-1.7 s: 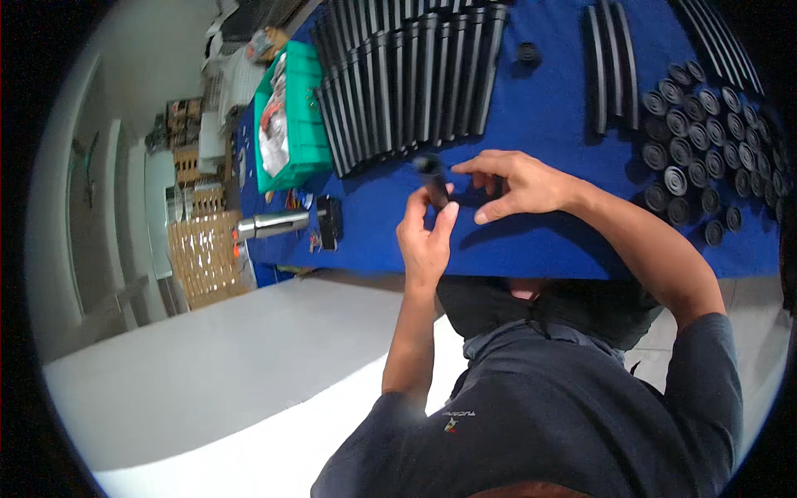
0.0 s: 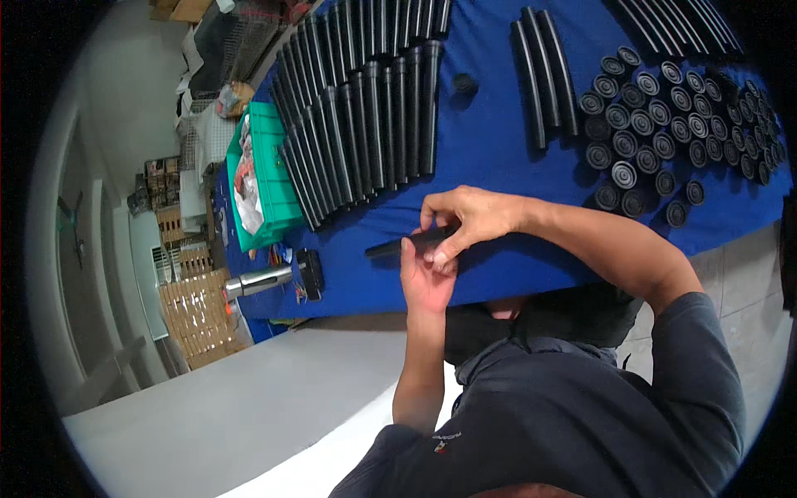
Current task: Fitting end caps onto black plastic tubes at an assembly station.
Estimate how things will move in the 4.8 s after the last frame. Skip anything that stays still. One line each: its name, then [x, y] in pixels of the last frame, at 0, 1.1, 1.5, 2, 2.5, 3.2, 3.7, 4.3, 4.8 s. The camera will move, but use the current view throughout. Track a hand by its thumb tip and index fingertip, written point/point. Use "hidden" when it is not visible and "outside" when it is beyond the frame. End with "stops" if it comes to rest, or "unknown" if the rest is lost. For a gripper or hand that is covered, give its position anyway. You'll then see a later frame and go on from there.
black plastic tube: [412, 243] [385, 121] [387, 242] [401, 244] [393, 239] [388, 246] [387, 249] [398, 240] [404, 233]
black round end cap: [464, 85] [429, 111] [418, 214] [443, 205] [439, 201] [440, 214] [439, 219] [450, 219] [452, 215]
left hand: [396, 239]/[421, 227] [392, 116]/[415, 120] [386, 236]/[398, 205] [409, 251]/[429, 242] [388, 244]/[390, 225] [402, 238]/[399, 223] [410, 237]/[406, 222] [416, 235]/[415, 218] [379, 244]/[382, 228]
right hand: [438, 259]/[431, 229] [437, 239]/[438, 231] [424, 218]/[420, 195] [442, 218]/[437, 196] [446, 216]/[430, 196] [449, 227]/[437, 209] [450, 229]/[436, 209] [445, 236]/[438, 212] [446, 231]/[445, 210]

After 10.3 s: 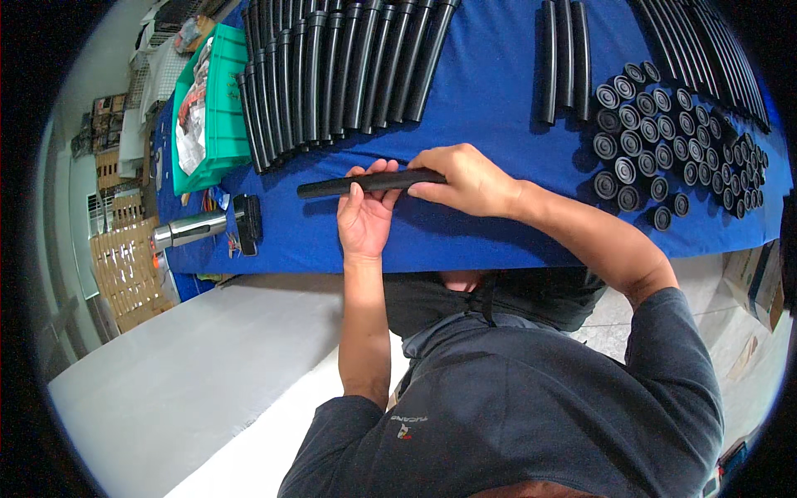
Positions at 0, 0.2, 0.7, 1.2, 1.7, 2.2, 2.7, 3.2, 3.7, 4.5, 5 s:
black round end cap: [435, 177] [432, 181] hidden hidden hidden hidden [426, 186] [419, 184] [412, 181] hidden hidden

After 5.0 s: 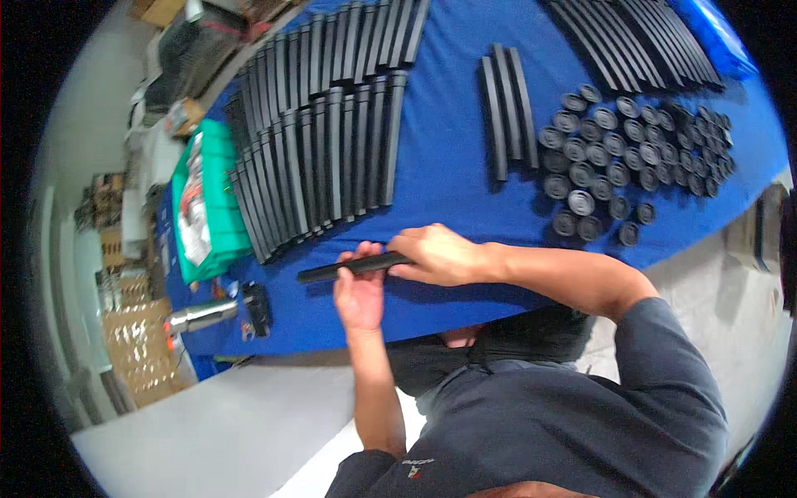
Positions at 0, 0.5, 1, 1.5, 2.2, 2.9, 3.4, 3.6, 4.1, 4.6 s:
left hand: [338, 272]/[349, 253] [345, 269]/[350, 255] [349, 269]/[352, 253] [354, 266]/[355, 251] [355, 264]/[356, 251] [354, 263]/[356, 247] stops
right hand: [398, 272]/[403, 256] [403, 269]/[398, 249] [407, 273]/[411, 261] [405, 266]/[400, 245] [408, 266]/[401, 248] [408, 265]/[394, 245] [409, 260]/[393, 237] [417, 266]/[401, 242] [412, 264]/[409, 250] [411, 259]/[398, 235]

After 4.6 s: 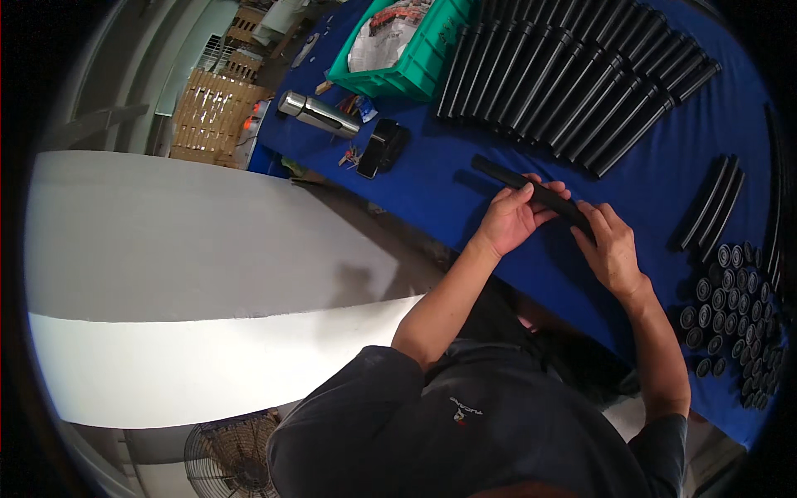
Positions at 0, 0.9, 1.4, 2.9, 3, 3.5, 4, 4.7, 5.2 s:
black plastic tube: [534, 190] [535, 195] [524, 207] [583, 111] [590, 107] [587, 107] [597, 108] [613, 111] [613, 111]
black round end cap: [590, 225] [587, 221] [578, 229] [627, 62] [631, 67] [629, 69] [647, 76] stops
black round end cap: [757, 256] [757, 256] [757, 256] [757, 256] [757, 256] [757, 256] [757, 256] [754, 245] [667, 154]
left hand: [528, 184]/[540, 177] [525, 208]/[530, 202] [519, 214]/[521, 194] [590, 111]/[597, 68] [596, 105]/[605, 72] [599, 103]/[609, 75] [672, 138]/[681, 105] [744, 240]/[755, 238] [656, 155]/[672, 139]
right hand: [575, 231]/[583, 205] [568, 226]/[567, 204] [556, 235]/[556, 209] [561, 226]/[565, 201] [557, 225]/[560, 203] [559, 226]/[561, 210] [549, 221]/[551, 208] [540, 220]/[540, 194] [546, 221]/[552, 212]

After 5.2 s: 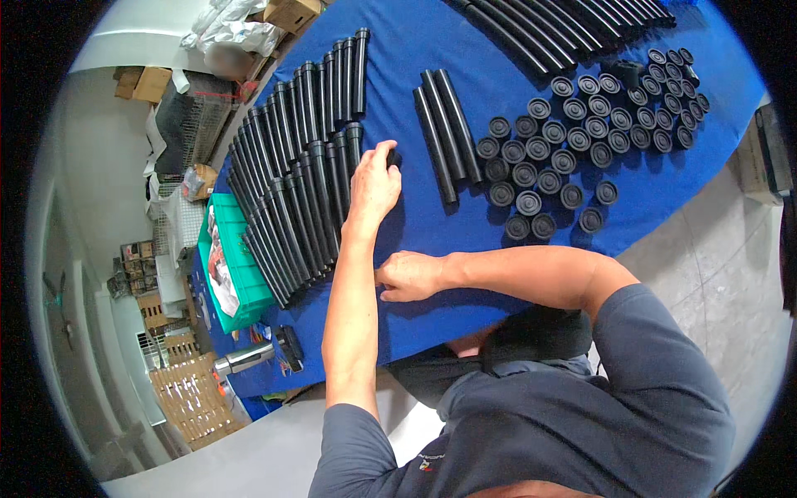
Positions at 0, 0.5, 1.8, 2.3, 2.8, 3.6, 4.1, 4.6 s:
black plastic tube: [435, 144] [435, 144] [435, 144] [435, 144] [435, 144] [435, 144] [432, 144] [308, 209]
black round end cap: [497, 169] [497, 169] [501, 177] [502, 174] [467, 177] [410, 184] [412, 176] [412, 176]
black round end cap: [502, 193] [502, 193] [509, 203] [509, 202] [477, 210] [410, 219] stops
left hand: [392, 166]/[389, 139] [480, 193]/[498, 149] [498, 216]/[510, 186] [501, 215]/[509, 187] [484, 222]/[476, 192] [425, 198]/[401, 170] [454, 189]/[423, 141] [361, 267]/[346, 235]
right hand: [387, 297]/[388, 285] [383, 303]/[376, 297] [385, 288]/[393, 287] [386, 297]/[394, 285] [392, 294]/[377, 280] [388, 296]/[383, 285] [383, 299]/[382, 294] [385, 296]/[376, 287]

